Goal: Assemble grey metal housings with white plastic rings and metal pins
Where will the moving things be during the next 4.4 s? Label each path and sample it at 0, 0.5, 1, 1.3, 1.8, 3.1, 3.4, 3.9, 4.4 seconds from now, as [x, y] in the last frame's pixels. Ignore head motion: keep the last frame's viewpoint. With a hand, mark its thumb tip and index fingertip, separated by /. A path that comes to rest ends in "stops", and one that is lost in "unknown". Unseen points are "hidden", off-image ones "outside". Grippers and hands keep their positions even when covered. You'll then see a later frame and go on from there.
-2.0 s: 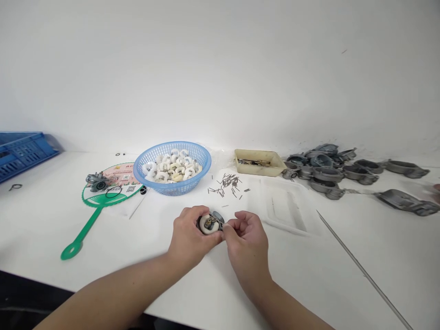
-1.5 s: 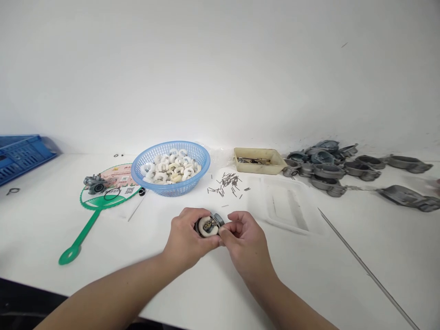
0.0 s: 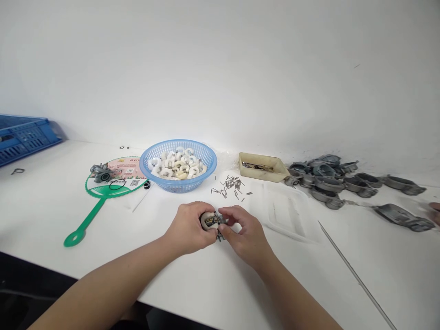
left hand: [213, 228]/[218, 219] [213, 228]/[215, 207] [208, 231]/[213, 212] [207, 230]/[211, 209] [206, 233]/[210, 207] [206, 235]/[206, 208] [205, 234]/[208, 209] [205, 232]/[208, 214] [206, 233]/[206, 216]
right hand: [221, 223]/[217, 213] [219, 223]/[213, 220] [216, 225]/[212, 219] [216, 225]/[213, 220] [209, 230]/[212, 222] [211, 229]/[212, 224] stops

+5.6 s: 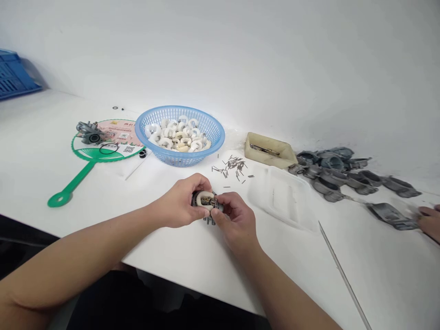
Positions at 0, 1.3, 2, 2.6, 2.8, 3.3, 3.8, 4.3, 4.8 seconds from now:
grey metal housing with white ring: [206, 203] [209, 207] [211, 207] [210, 208] [209, 207] [209, 210] [210, 217] [217, 210] [220, 214]
left hand: [209, 211]/[208, 193] [212, 216]/[210, 187] [211, 216]/[216, 187] [210, 216]/[214, 193] [210, 217]/[209, 198] [205, 220]/[208, 196] [204, 230]/[212, 198] [212, 226]/[220, 189] [212, 222]/[222, 199]
right hand: [213, 208]/[214, 200] [225, 209]/[224, 196] [225, 209]/[221, 194] [221, 210]/[224, 191] [221, 210]/[225, 189] [220, 216]/[223, 191] [217, 224]/[215, 200] [219, 218]/[226, 198] [218, 218]/[222, 201]

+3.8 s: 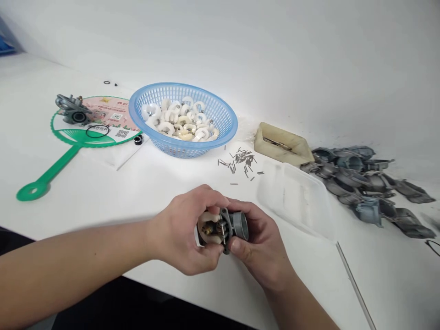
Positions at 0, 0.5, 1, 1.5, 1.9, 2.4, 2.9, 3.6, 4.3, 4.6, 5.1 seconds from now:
grey metal housing with white ring: [222, 228] [230, 219] [233, 224] [224, 225] [225, 225] [233, 222] [233, 223] [231, 228] [220, 233] stops
left hand: [212, 243]/[228, 206] [223, 239]/[239, 196] [223, 233]/[238, 206] [220, 228]/[227, 212] [222, 232]/[227, 211] [224, 223]/[230, 205] [228, 227]/[238, 205] [246, 280]/[233, 192] [224, 257]/[224, 221] [221, 257]/[225, 212] [221, 257]/[225, 211]
right hand: [232, 239]/[227, 206] [231, 228]/[242, 203] [230, 228]/[235, 205] [226, 230]/[227, 215] [231, 229]/[227, 217] [232, 223]/[230, 211] [234, 227]/[233, 211] [252, 236]/[242, 216] [239, 247]/[241, 221] [240, 248]/[238, 222] [240, 250]/[237, 225]

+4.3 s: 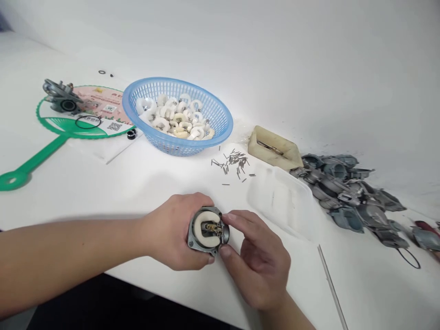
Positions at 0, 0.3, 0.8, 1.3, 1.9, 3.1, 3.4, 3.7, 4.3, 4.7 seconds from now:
grey metal housing with white ring: [208, 231] [207, 232] [206, 234] [207, 233] [207, 233] [205, 243] [205, 242] [205, 245] [205, 245] [209, 228]
left hand: [210, 254]/[213, 219] [207, 255]/[215, 211] [207, 255]/[215, 209] [208, 254]/[215, 210] [208, 255]/[215, 210] [201, 261]/[221, 225] [203, 250]/[221, 215] [203, 255]/[228, 217] [205, 254]/[227, 218] [213, 234]/[220, 202]
right hand: [225, 245]/[228, 219] [227, 246]/[226, 220] [227, 247]/[225, 223] [227, 246]/[224, 223] [226, 245]/[231, 218] [220, 256]/[232, 218] [217, 254]/[225, 226] [217, 258]/[227, 229] [217, 259]/[229, 232] [223, 240]/[238, 217]

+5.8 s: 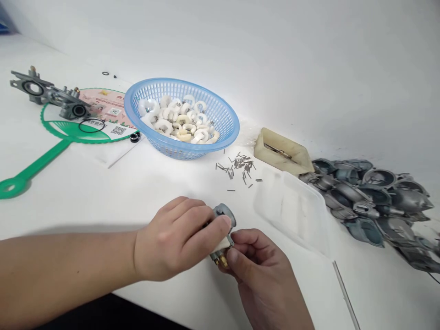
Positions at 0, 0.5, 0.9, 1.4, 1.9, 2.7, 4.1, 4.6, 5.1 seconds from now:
grey metal housing with white ring: [220, 236] [222, 235] [222, 233] [220, 228] [209, 241] [209, 242] [208, 251] stops
left hand: [215, 236]/[230, 224] [211, 230]/[229, 225] [214, 233]/[229, 225] [213, 229]/[229, 212] [210, 256]/[223, 224] [209, 256]/[219, 234] [204, 266]/[217, 248] [205, 265]/[221, 243] [204, 264]/[221, 241]
right hand: [227, 248]/[232, 242] [230, 244]/[234, 240] [231, 240]/[234, 238] [231, 235]/[232, 233] [229, 257]/[226, 236] [228, 254]/[222, 237] [218, 268]/[223, 251] [222, 264]/[221, 246] [223, 263]/[221, 244]

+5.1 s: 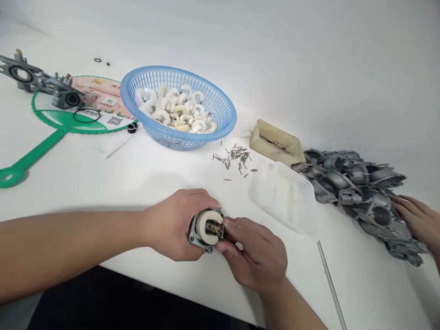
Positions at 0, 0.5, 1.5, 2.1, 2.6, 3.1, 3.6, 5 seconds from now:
grey metal housing with white ring: [207, 229] [209, 222] [216, 210] [221, 227] outside [433, 314] outside hidden
grey metal housing with black seal: [67, 93] [67, 93] [67, 93] [67, 93] [67, 93] [67, 93] [67, 93] [80, 77]
left hand: [204, 244]/[220, 223] [209, 243]/[224, 212] [215, 234]/[216, 192] [216, 263]/[217, 201] [213, 238]/[211, 199] [212, 234]/[208, 199] [218, 214]/[211, 193] [92, 89]/[78, 66]
right hand: [222, 241]/[220, 225] [220, 246]/[228, 200] [208, 235]/[218, 190] [207, 245]/[226, 212] [407, 298]/outside [403, 295]/outside [392, 305]/outside [170, 240]/[161, 210]

